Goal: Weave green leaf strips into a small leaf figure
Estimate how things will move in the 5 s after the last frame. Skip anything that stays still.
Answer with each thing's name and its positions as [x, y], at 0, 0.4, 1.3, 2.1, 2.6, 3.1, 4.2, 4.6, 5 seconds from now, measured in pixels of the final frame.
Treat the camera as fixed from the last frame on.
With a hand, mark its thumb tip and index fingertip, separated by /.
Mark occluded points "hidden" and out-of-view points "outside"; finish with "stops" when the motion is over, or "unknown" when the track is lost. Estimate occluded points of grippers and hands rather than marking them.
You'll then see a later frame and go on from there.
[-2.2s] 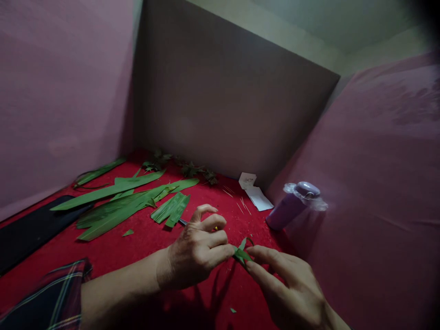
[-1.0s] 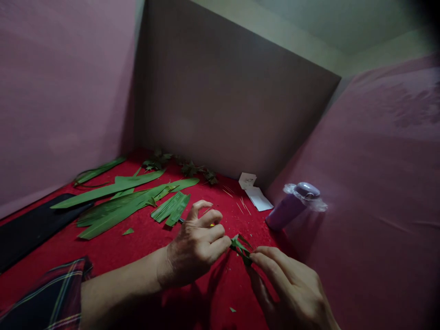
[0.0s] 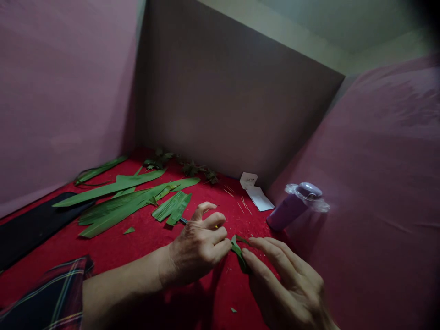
right hand: [261, 266]/[243, 251] [253, 268]/[240, 264] [254, 262]/[243, 250] [251, 262]/[248, 258] [247, 261]/[246, 255] [250, 263]/[245, 258] [261, 244]/[240, 240] [254, 249]/[244, 245] [256, 251]/[248, 249]

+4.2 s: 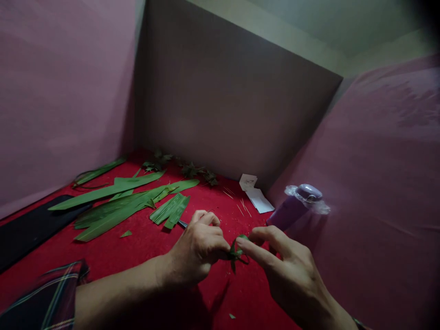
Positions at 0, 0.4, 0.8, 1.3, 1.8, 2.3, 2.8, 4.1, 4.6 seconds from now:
folded green leaf figure: [236, 249] [236, 250] [237, 251] [235, 245] [237, 251] [243, 263] [243, 264] [235, 252] [235, 254]
left hand: [227, 247]/[230, 258] [224, 250]/[225, 257] [223, 246]/[223, 255] [219, 241]/[226, 248] [228, 248]/[231, 255] [235, 255]/[235, 261] [236, 254]/[235, 262] [231, 250]/[227, 257] [228, 252]/[227, 260]
right hand: [259, 249]/[238, 244] [253, 254]/[242, 250] [255, 256]/[247, 254] [251, 264]/[242, 260] [255, 259]/[248, 254] [253, 259]/[242, 255] [258, 266]/[249, 265] [250, 265]/[247, 280] [249, 266]/[242, 257]

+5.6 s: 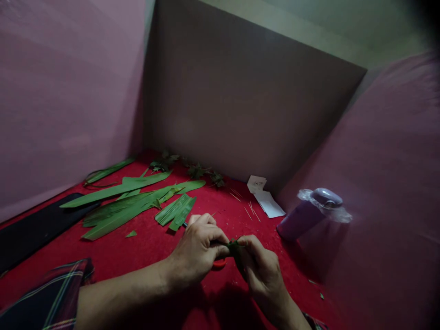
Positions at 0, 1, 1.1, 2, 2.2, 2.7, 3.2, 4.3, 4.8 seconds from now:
folded green leaf figure: [234, 248] [242, 259] [242, 260] [245, 272] [246, 265] [240, 258] [238, 256] [232, 254] [232, 253]
left hand: [231, 249]/[231, 253] [229, 244]/[235, 253] [228, 247]/[236, 256] [232, 259]/[245, 266] [232, 251]/[240, 263] [240, 260]/[237, 261] [236, 258]/[230, 267] [242, 263]/[236, 256] [239, 256]/[235, 252]
right hand: [239, 251]/[235, 257] [245, 263]/[241, 259] [247, 266]/[241, 263] [253, 277]/[251, 269] [252, 267]/[248, 267] [247, 264]/[242, 267] [243, 257]/[239, 266] [236, 252]/[237, 264] [236, 252]/[236, 262]

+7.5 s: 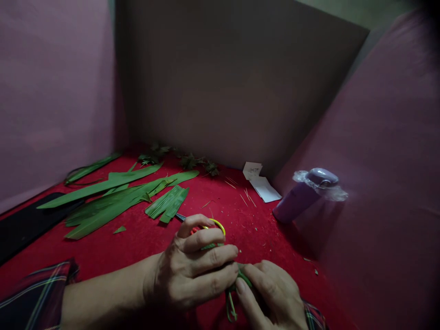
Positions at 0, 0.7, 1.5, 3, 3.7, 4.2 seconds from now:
folded green leaf figure: [233, 286] [229, 262] [222, 242] [223, 245] [224, 248] [222, 250]
left hand: [228, 273]/[246, 278] [229, 256]/[235, 261] [231, 240]/[222, 243] [230, 248]/[225, 242] [230, 252]/[226, 246] [227, 256]/[226, 254]
right hand: [249, 282]/[240, 275] [243, 260]/[234, 265] [231, 246]/[232, 260] [238, 248]/[233, 257] [232, 245]/[229, 244] [226, 247]/[230, 253]

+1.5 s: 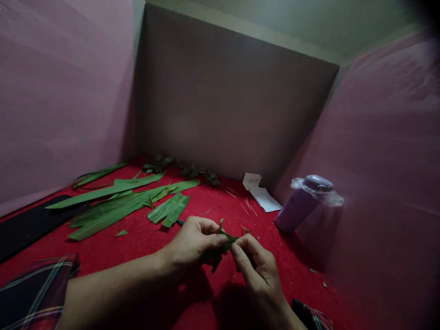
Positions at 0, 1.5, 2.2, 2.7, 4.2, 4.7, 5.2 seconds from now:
left hand: [234, 237]/[226, 244] [233, 245]/[228, 243] [234, 249]/[229, 247] [231, 255]/[229, 255] [230, 250]/[225, 250] [226, 252]/[227, 251] [225, 251]/[227, 247]
right hand: [235, 246]/[236, 261] [241, 248]/[236, 258] [235, 244]/[232, 245] [229, 246]/[234, 254] [227, 248]/[224, 256] [227, 247]/[225, 255] [227, 247]/[230, 258]

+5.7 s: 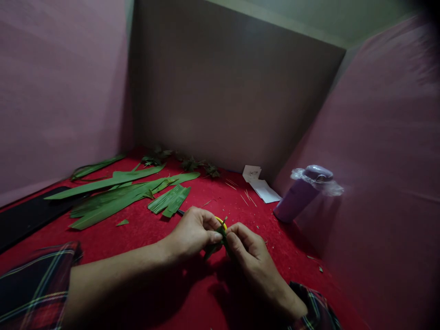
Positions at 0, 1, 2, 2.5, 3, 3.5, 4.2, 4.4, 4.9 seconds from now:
left hand: [227, 239]/[223, 236] [232, 235]/[223, 235] [229, 237]/[223, 232] [231, 234]/[223, 234] [234, 238]/[228, 233] [231, 228]/[224, 231] stops

